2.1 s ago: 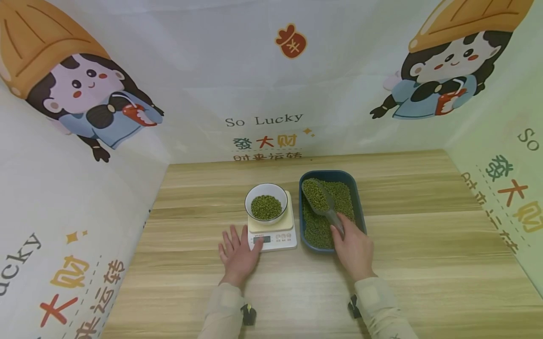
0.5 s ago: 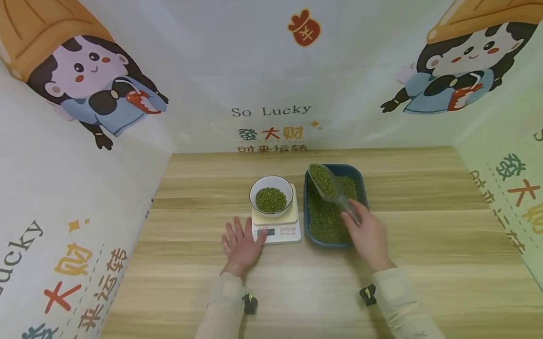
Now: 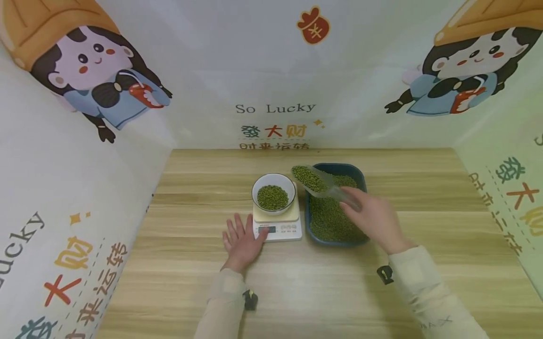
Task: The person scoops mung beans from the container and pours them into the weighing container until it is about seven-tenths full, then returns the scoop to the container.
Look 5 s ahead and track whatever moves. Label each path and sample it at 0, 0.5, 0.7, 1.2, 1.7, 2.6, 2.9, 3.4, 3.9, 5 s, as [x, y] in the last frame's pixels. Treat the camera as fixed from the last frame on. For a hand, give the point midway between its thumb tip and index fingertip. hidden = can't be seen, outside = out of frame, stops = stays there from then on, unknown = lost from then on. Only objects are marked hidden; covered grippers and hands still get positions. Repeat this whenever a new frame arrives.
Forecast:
translucent gray plastic scoop: [321, 185] [308, 188] [305, 188] [303, 186] [297, 185] [320, 173] [348, 176] [362, 195] [353, 206] [333, 194]
right hand: [330, 194] [315, 190] [313, 189] [312, 187] [304, 185] [327, 178] [353, 183] [368, 202] [352, 218] [331, 205]

